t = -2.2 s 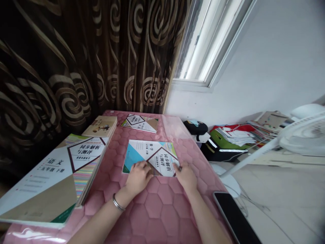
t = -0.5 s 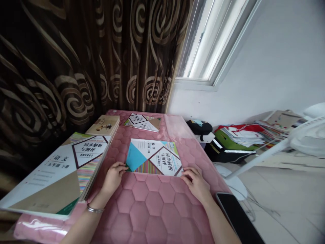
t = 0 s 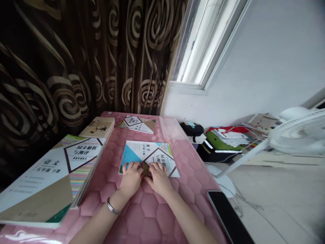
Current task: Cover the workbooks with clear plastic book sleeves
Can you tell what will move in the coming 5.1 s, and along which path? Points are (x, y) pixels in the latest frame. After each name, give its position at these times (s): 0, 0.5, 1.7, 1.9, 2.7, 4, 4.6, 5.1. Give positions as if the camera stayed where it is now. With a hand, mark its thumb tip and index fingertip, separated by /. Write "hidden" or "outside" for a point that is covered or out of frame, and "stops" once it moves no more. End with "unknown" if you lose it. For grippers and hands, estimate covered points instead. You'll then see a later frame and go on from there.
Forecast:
left hand: (141, 174)/(142, 174) (121, 173)/(127, 173) (133, 167)/(131, 164) (125, 157)/(125, 156) (142, 183)/(146, 177) (120, 182)/(129, 181) (133, 184)/(137, 183) (129, 185)/(133, 183)
right hand: (145, 177)/(147, 172) (175, 176)/(174, 175) (163, 150)/(161, 150) (163, 159)/(162, 160) (163, 162)/(160, 157) (167, 185)/(161, 182) (154, 184)/(155, 184) (156, 160)/(155, 163)

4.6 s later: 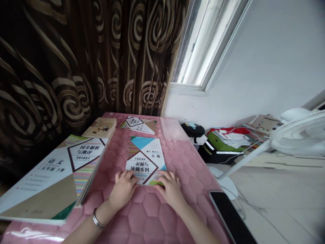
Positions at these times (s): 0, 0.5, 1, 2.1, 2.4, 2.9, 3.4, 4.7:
left hand: (135, 183)/(138, 182) (131, 185)/(135, 182) (130, 181)/(133, 182) (146, 171)/(145, 171) (145, 171)/(145, 174) (130, 170)/(133, 171) (133, 171)/(133, 172) (121, 169)/(127, 167)
right hand: (156, 184)/(157, 183) (157, 161)/(156, 163) (154, 142)/(153, 140) (171, 165)/(170, 164) (158, 169)/(157, 169) (164, 172)/(165, 175) (167, 173)/(167, 175) (157, 146)/(155, 144)

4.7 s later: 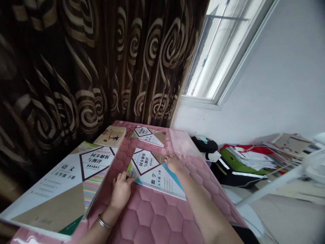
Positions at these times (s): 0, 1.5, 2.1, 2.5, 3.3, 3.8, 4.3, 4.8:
blue and white math workbook: (156, 171) (99, 176) (77, 183) (80, 182) (72, 177) stops
clear plastic book sleeve: (183, 142) (183, 142) (183, 142) (183, 142) (183, 142) (183, 142) (182, 143) (185, 175)
left hand: (129, 181)/(135, 179) (80, 157)/(80, 151) unknown
right hand: (166, 160)/(165, 157) (115, 194)/(117, 196) (92, 190)/(105, 177) (90, 194)/(102, 180) (141, 171)/(138, 174) (176, 157)/(175, 153) (182, 152)/(179, 152) (189, 202)/(180, 200)

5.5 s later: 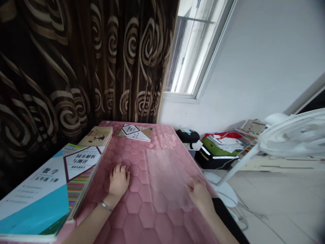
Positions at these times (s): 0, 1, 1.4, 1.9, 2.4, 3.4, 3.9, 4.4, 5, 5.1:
tan and white Chinese workbook: (135, 132) (135, 132) (135, 132) (135, 132) (135, 132) (138, 139) (146, 175) (147, 175) (166, 175) (166, 175)
clear plastic book sleeve: (169, 178) (146, 175) (145, 175) (145, 173) (132, 175) stops
left hand: (127, 171)/(125, 167) (104, 180)/(104, 171) (103, 181)/(104, 175) (111, 177)/(113, 169) (132, 179)/(133, 170) (133, 178)/(133, 170) (125, 179)/(130, 170) (124, 182)/(127, 173) (133, 187)/(136, 185) (139, 196)/(142, 195)
right hand: (188, 184)/(188, 180) (182, 171)/(182, 176) (178, 171)/(180, 178) (180, 170)/(182, 171) (162, 157)/(161, 157) (152, 146)/(151, 147) (161, 173)/(161, 173) (156, 165)/(156, 164) (177, 173)/(175, 175) (177, 173)/(175, 175)

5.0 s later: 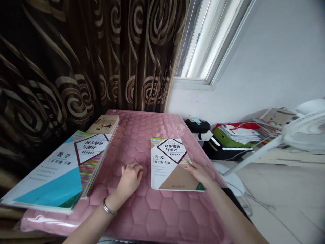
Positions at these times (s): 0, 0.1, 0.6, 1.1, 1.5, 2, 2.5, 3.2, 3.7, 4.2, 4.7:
left hand: (139, 172)/(143, 170) (145, 181)/(148, 180) (150, 186)/(152, 190) (147, 187)/(151, 190) (150, 186)/(151, 184) (156, 181)/(156, 184) (156, 182)/(155, 183) (155, 184)/(156, 186) (154, 182)/(156, 186) (147, 186)/(149, 174) (152, 186)/(153, 172)
right hand: (184, 161)/(182, 162) (184, 161)/(181, 163) (184, 161)/(180, 161) (185, 162)/(181, 161) (187, 161)/(183, 162) (193, 161)/(187, 162) (192, 161)/(188, 163) (192, 161)/(188, 163) (192, 161)/(188, 163) (190, 157)/(186, 160) (186, 160)/(183, 163)

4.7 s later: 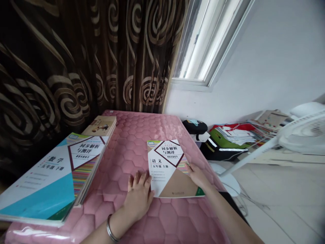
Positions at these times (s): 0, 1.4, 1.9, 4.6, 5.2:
tan and white Chinese workbook: (170, 167) (170, 166) (169, 167) (148, 179) (149, 178)
left hand: (150, 191)/(151, 177) (151, 195)/(150, 177) (157, 182)/(153, 168) (152, 155)/(149, 148) (144, 161)/(145, 155)
right hand: (185, 163)/(181, 166) (186, 165)/(186, 169) (185, 165)/(186, 170) (156, 216)/(148, 204) (162, 206)/(154, 197)

